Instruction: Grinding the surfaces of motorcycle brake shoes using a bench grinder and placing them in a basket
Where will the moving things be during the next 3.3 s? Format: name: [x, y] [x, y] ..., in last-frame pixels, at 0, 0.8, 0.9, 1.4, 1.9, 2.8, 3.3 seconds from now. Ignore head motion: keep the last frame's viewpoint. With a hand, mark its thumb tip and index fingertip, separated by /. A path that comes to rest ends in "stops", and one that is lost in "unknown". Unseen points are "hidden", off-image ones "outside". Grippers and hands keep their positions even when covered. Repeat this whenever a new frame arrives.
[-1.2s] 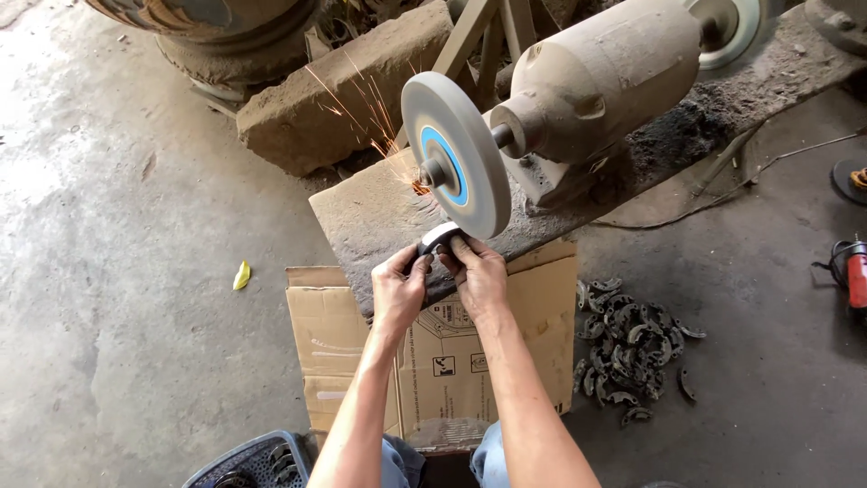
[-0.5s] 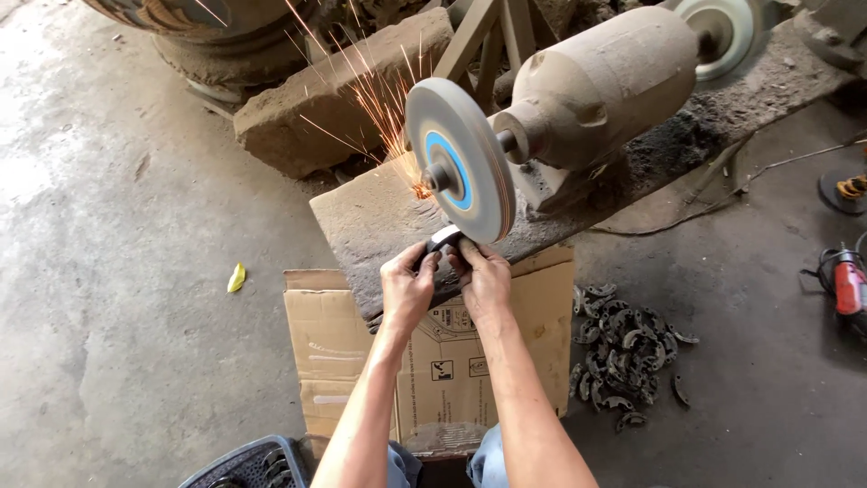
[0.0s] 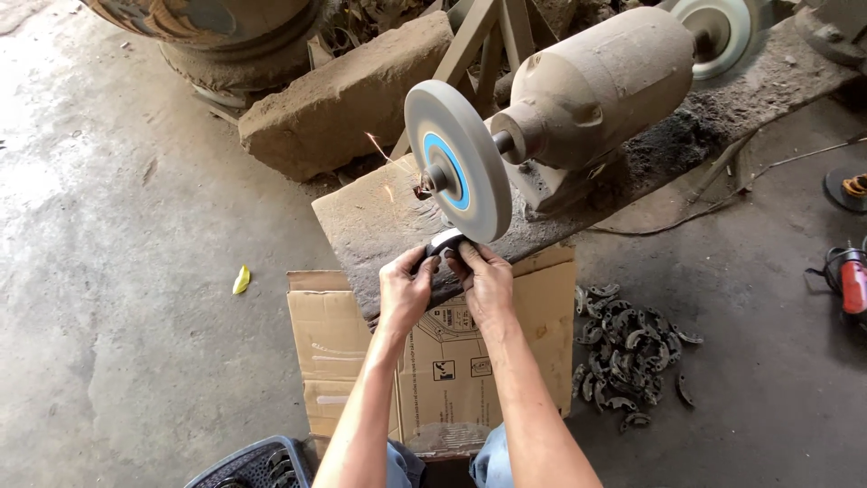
curved black motorcycle brake shoe: [446, 243] [452, 247] [468, 250] [480, 247] [452, 251] [464, 245] [446, 255]
left hand: [438, 257]/[438, 247] [435, 260]/[433, 248] [455, 256]/[455, 250] [461, 248]/[463, 247] [446, 271]/[452, 270] [453, 254]/[452, 237] [426, 275]/[423, 259]
right hand: [463, 243]/[463, 239] [464, 249]/[466, 245] [481, 248]/[482, 248] [492, 244]/[493, 243] [462, 240]/[464, 238] [487, 244]/[486, 242] [462, 257]/[459, 251]

